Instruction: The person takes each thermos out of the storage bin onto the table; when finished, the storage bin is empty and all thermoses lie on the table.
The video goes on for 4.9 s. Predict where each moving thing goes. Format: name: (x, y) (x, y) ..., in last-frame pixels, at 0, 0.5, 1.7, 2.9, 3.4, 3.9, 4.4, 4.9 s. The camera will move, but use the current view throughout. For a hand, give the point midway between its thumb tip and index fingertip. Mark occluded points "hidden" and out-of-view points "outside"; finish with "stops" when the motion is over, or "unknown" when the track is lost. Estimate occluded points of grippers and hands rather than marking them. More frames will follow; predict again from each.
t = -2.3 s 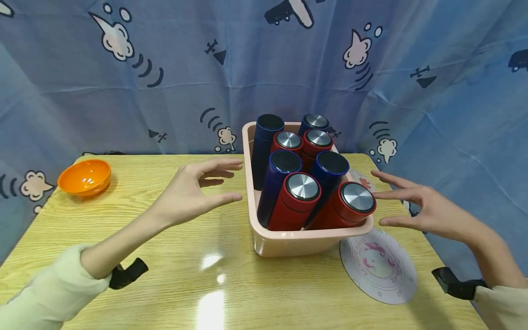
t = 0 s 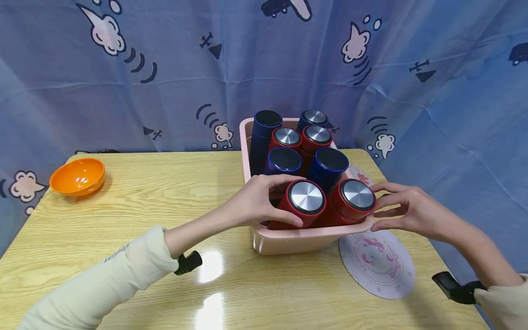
red thermos with silver lid: (299, 210) (299, 209) (289, 197) hidden hidden (202, 153) (204, 169) (205, 169)
left hand: (313, 203) (312, 201) (299, 175) unknown

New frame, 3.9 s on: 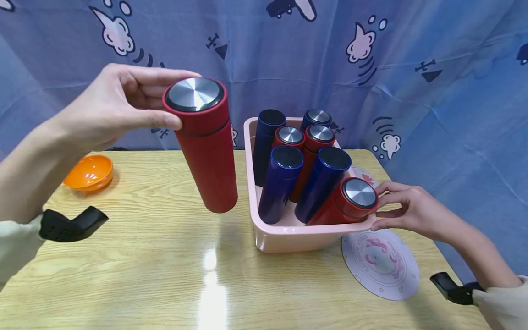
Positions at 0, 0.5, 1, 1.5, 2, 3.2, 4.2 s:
red thermos with silver lid: (207, 149) (210, 167) (210, 165) (213, 159) (216, 153) (215, 149) (217, 145)
left hand: (196, 103) (209, 127) (211, 132) (215, 129) (218, 123) (219, 122) (222, 119)

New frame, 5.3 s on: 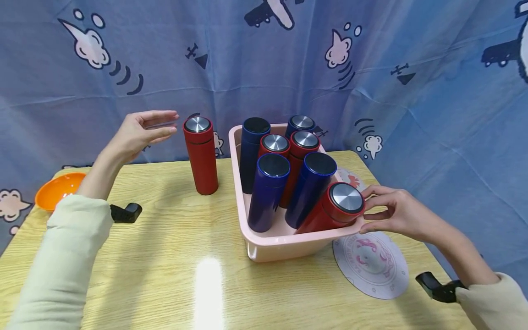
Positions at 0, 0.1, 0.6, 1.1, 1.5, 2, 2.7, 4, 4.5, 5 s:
left hand: (187, 123) (186, 126) (186, 136) (209, 154) (238, 165) (265, 167) (273, 163) (278, 171) (276, 173) (271, 172)

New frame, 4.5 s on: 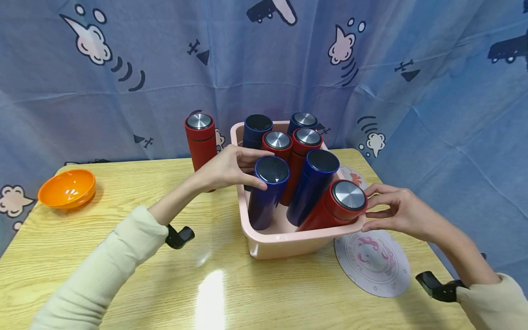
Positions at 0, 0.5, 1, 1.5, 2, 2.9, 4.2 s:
glossy blue thermos with black lid: (266, 192) (263, 192) (263, 190) (263, 182) (262, 164) (258, 141) (197, 149)
left hand: (278, 171) (273, 170) (272, 168) (271, 152) (270, 130) (258, 90) (188, 104)

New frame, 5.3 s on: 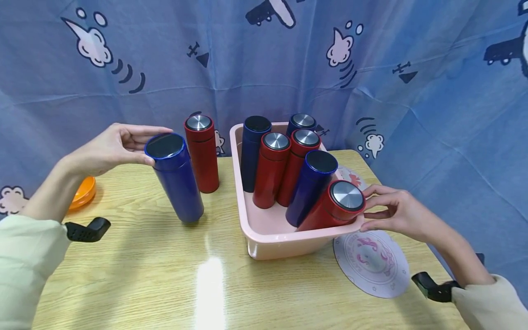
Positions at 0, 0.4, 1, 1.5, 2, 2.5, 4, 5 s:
glossy blue thermos with black lid: (177, 179) (170, 173) (165, 166) (166, 163) (165, 162) (161, 162) (157, 162) (155, 161)
left hand: (174, 147) (165, 144) (162, 138) (163, 134) (162, 130) (163, 129) (157, 132) (147, 128)

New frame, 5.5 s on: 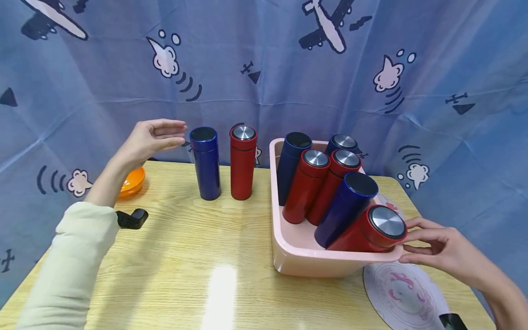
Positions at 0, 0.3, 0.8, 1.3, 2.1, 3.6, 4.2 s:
left hand: (195, 133) (200, 141) (220, 155) (251, 171) (295, 165) (303, 141) (307, 144)

